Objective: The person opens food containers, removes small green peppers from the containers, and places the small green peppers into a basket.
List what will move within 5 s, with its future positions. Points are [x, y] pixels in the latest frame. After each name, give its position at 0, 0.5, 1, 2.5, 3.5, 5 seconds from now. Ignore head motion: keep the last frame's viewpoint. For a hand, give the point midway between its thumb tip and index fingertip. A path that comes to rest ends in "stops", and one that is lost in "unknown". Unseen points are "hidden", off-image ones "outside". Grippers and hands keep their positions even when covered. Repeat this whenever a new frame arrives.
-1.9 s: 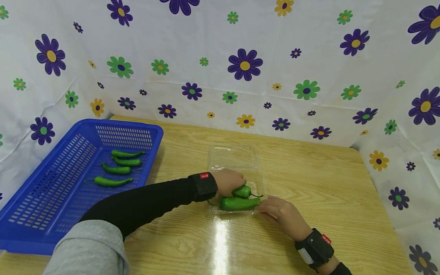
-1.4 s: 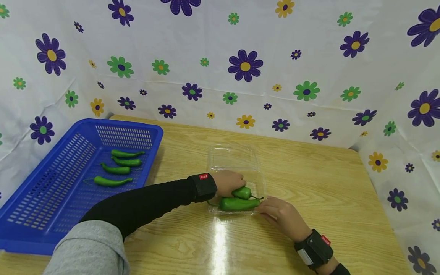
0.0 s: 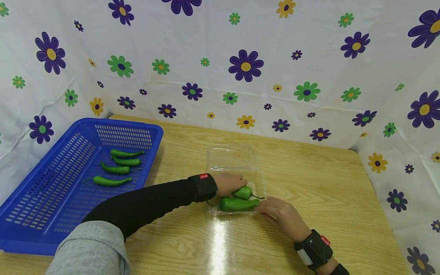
large green pepper with thick shoulders: [241, 192] [246, 188] [247, 189] [197, 157] [122, 143] [105, 191]
left hand: [233, 190] [238, 189] [238, 189] [197, 158] [131, 146] [111, 187]

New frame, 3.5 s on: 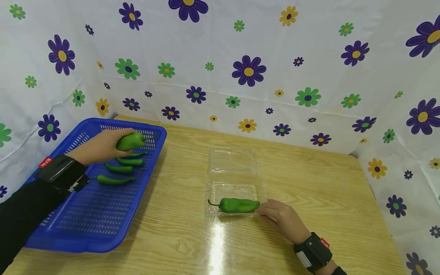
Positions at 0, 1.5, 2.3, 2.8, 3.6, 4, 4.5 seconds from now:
large green pepper with thick shoulders: [128, 142] [109, 189] [116, 191] [116, 191] [112, 188] stops
left hand: [135, 146] [114, 186] [122, 190] [122, 190] [117, 179] [144, 163] [204, 157]

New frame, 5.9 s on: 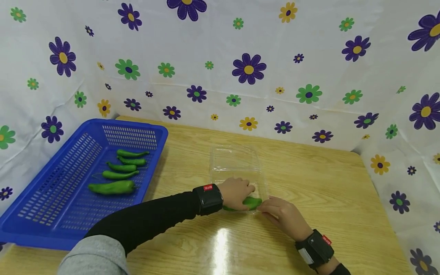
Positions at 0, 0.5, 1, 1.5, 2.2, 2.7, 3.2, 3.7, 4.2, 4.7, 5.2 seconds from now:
large long green pepper with curved stem: [248, 203] [248, 201] [247, 203] [247, 203] [248, 201] [248, 201] [249, 196] [248, 191] [248, 178] [225, 146] [192, 121]
left hand: [243, 196] [239, 198] [239, 199] [238, 199] [239, 197] [239, 197] [238, 192] [236, 188] [237, 177] [216, 148] [187, 126]

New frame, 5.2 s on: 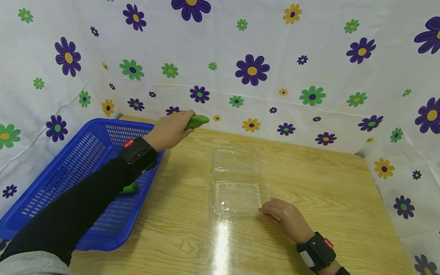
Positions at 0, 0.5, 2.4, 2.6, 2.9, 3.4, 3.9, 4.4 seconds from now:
large long green pepper with curved stem: [195, 121] [164, 115] [110, 141] [112, 142] [111, 144] [111, 147] [112, 149] hidden
left hand: [190, 127] [162, 119] [108, 145] [110, 146] [109, 148] [109, 152] [109, 152] unknown

